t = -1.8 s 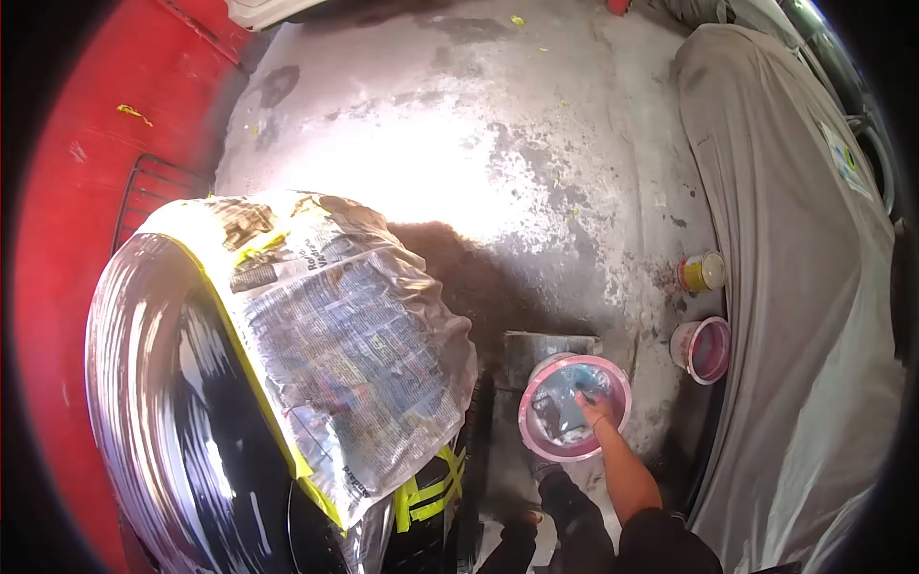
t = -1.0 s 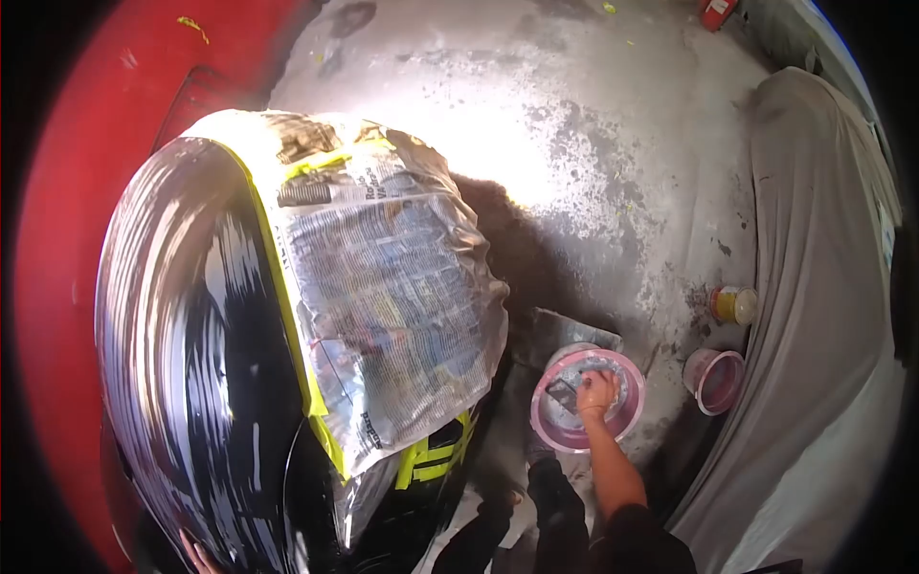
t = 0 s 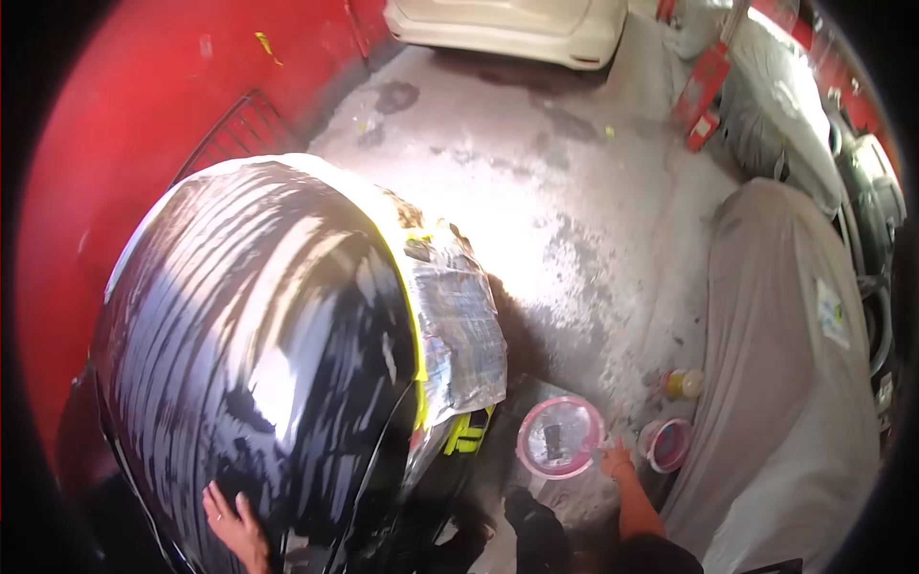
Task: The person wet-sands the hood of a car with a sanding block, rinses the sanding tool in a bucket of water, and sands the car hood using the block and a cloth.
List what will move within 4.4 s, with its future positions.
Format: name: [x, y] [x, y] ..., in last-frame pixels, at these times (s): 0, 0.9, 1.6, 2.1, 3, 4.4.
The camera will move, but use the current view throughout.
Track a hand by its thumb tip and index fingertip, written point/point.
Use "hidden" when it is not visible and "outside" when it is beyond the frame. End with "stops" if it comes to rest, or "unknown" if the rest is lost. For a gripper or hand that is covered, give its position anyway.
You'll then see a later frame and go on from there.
grey sandpaper with yellow backing pad: [609, 448] [200, 548] [207, 558] [187, 557] outside [185, 564]
left hand: [233, 503]/[207, 489] outside outside outside outside outside
right hand: [603, 456]/[596, 447] [207, 555]/[189, 537] outside outside/[200, 567] outside outside

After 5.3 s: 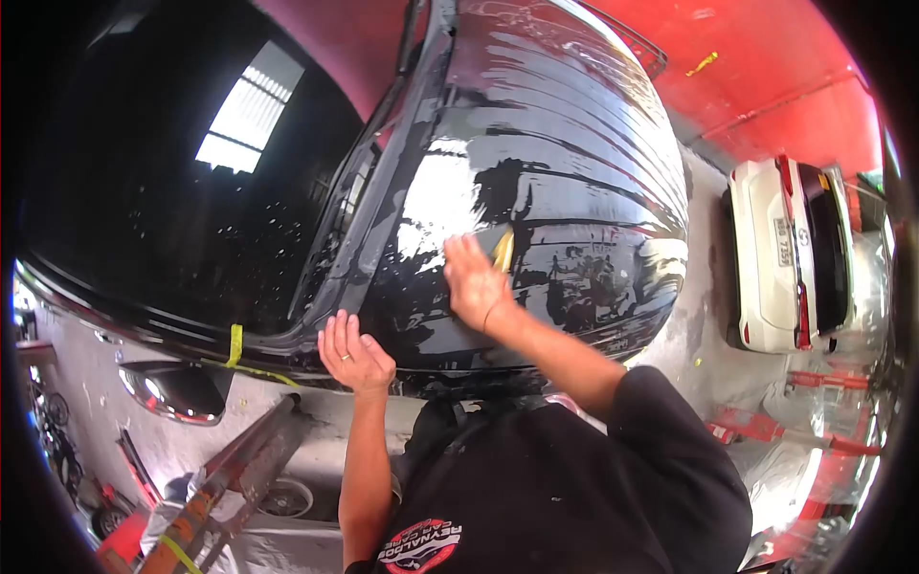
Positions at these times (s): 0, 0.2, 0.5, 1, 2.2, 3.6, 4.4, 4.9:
grey sandpaper with yellow backing pad: [491, 250] [516, 220] [528, 217] [457, 254] [436, 253] [514, 171] [470, 140] [431, 255]
left hand: [360, 335]/[349, 315] [364, 335]/[352, 314] [362, 335]/[350, 314] [360, 335]/[349, 315] [381, 357]/[326, 334] [379, 331]/[367, 310] stops
right hand: [449, 268]/[447, 246] [473, 231]/[474, 207] [490, 215]/[492, 195] [432, 289]/[419, 276] [403, 285]/[386, 261] [478, 168]/[478, 150] [433, 152]/[430, 133] [412, 291]/[395, 269]

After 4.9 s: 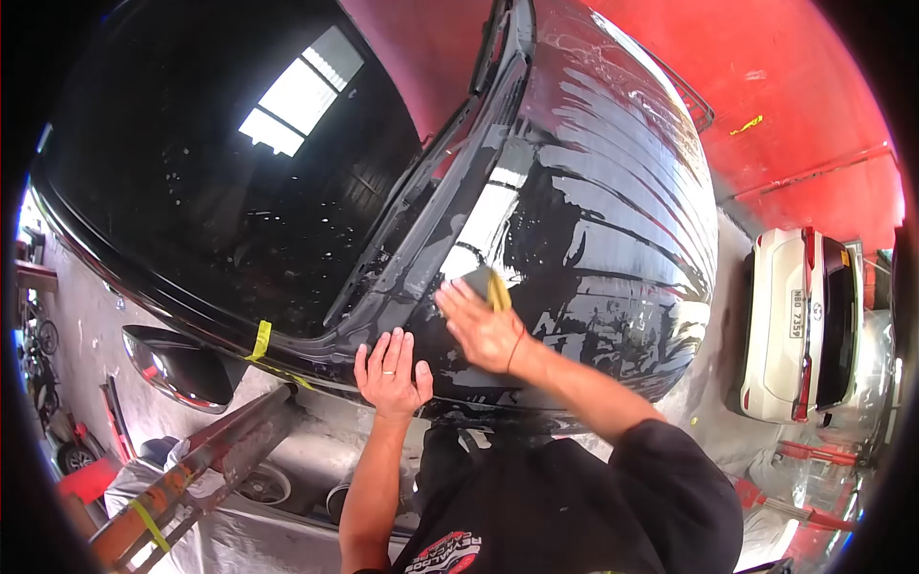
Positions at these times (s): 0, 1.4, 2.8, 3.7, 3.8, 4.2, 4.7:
grey sandpaper with yellow backing pad: [485, 290] [648, 300] [690, 318] [625, 297] [534, 292] [508, 289] [633, 290]
left hand: [416, 361]/[406, 334] [422, 358]/[414, 330] [545, 244]/[528, 194] [532, 222]/[538, 188] [530, 219]/[536, 185] [523, 212]/[530, 185] [523, 210]/[531, 183]
right hand: [459, 322]/[446, 296] [628, 279]/[631, 269] [670, 302]/[673, 300] [590, 285]/[598, 271] [517, 297]/[528, 272] [473, 304]/[477, 277] [604, 275]/[606, 270]

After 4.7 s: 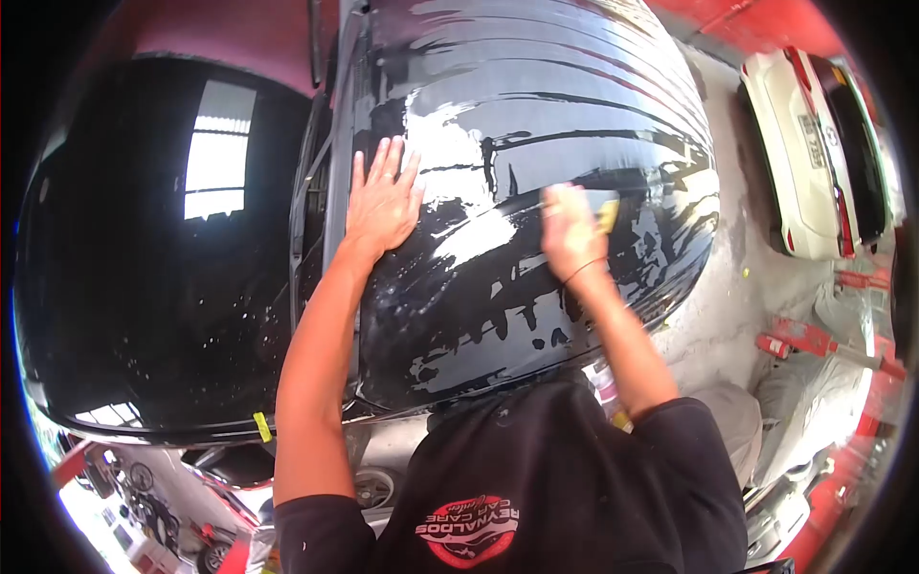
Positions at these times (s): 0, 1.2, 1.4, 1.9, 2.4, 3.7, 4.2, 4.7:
grey sandpaper with yellow backing pad: [595, 212] [533, 138] [522, 210] [499, 134] [484, 125] [407, 210] [398, 253] [400, 264]
right hand: [549, 209]/[552, 199] [497, 159]/[488, 134] [499, 254]/[480, 225] [470, 167]/[454, 141] [445, 160]/[434, 135] [392, 249]/[371, 227] [383, 290]/[358, 272] [398, 307]/[365, 291]

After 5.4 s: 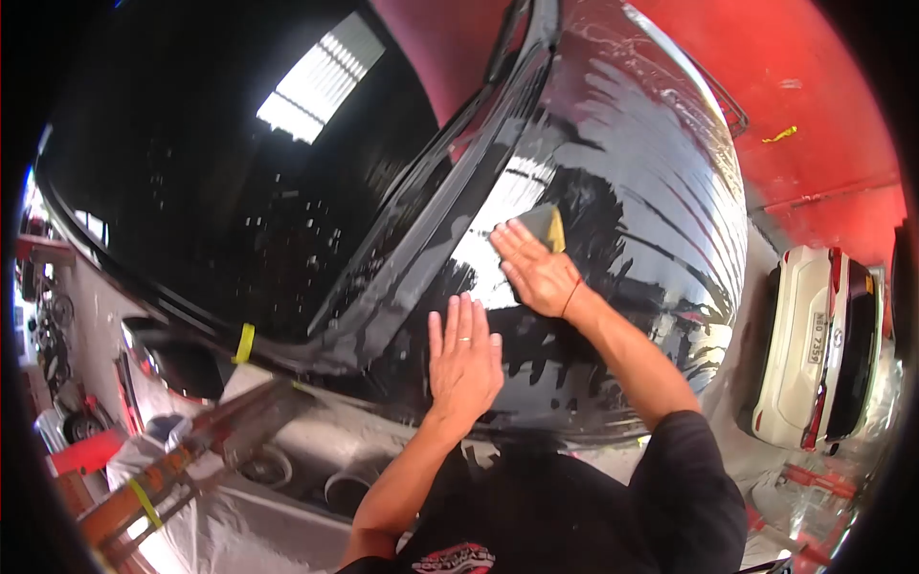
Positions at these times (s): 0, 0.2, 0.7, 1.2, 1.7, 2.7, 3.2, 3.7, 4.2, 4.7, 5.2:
grey sandpaper with yellow backing pad: [541, 230] [591, 142] [579, 122] [563, 159] [579, 125] [593, 47] [606, 55] [608, 73] [595, 76] [595, 49] [566, 190]
left hand: [494, 339]/[475, 302] [548, 230]/[514, 192] [489, 151]/[464, 121] [512, 152]/[501, 137] [550, 200]/[521, 167] [552, 206]/[521, 170] [551, 210]/[520, 173] [549, 209]/[518, 172] [552, 212]/[520, 176] [550, 212]/[521, 174] [533, 179]/[508, 162]
right hand: [510, 265]/[501, 234] [552, 141]/[556, 123] [535, 122]/[537, 103] [520, 178]/[519, 151] [542, 132]/[541, 111] [558, 37]/[561, 33] [575, 52]/[577, 51] [576, 75]/[577, 65] [565, 85]/[563, 70] [561, 44]/[562, 39] [536, 232]/[527, 197]

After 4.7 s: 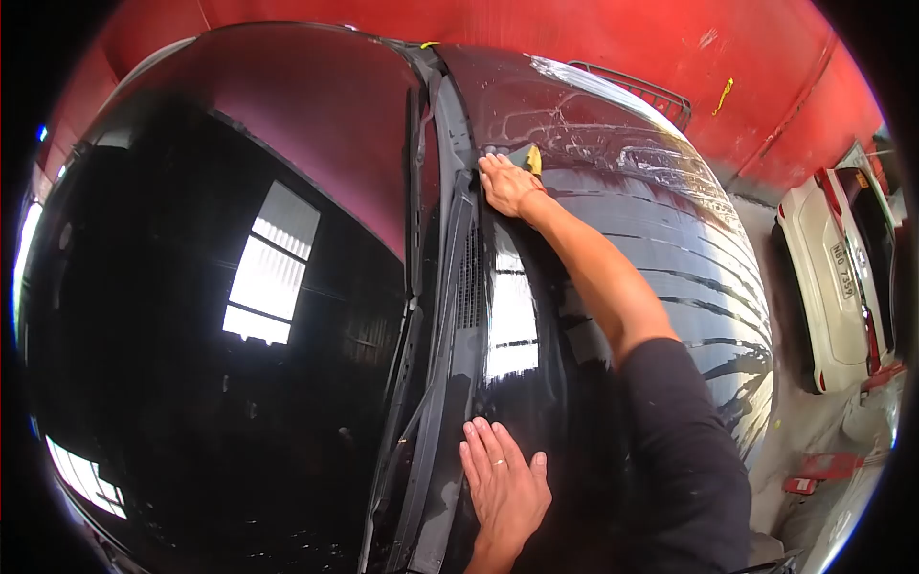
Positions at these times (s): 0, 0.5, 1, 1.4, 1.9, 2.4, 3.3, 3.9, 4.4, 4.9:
grey sandpaper with yellow backing pad: [524, 161] [551, 421] [578, 376] [690, 473] [720, 475] [719, 475] outside [623, 546] [639, 569] outside
black rectangular sanding block: hidden hidden hidden hidden hidden hidden [689, 564] [630, 541] [650, 568] [768, 565]
left hand: [541, 457]/[493, 425] [505, 456]/[472, 423] [524, 453]/[484, 421] [554, 457]/[523, 422] [578, 477]/[539, 419] [559, 451]/[532, 419] [614, 495]/[588, 478] [702, 508]/[706, 485] [693, 510]/[702, 487] outside/[738, 560]
right hand: [482, 177]/[481, 164] [531, 479]/[509, 454] [544, 431]/[530, 401] [647, 496]/[660, 464] [689, 483]/[707, 456] [688, 485]/[709, 456] outside [635, 538]/[630, 542] [648, 565]/[648, 566] outside/[770, 573]

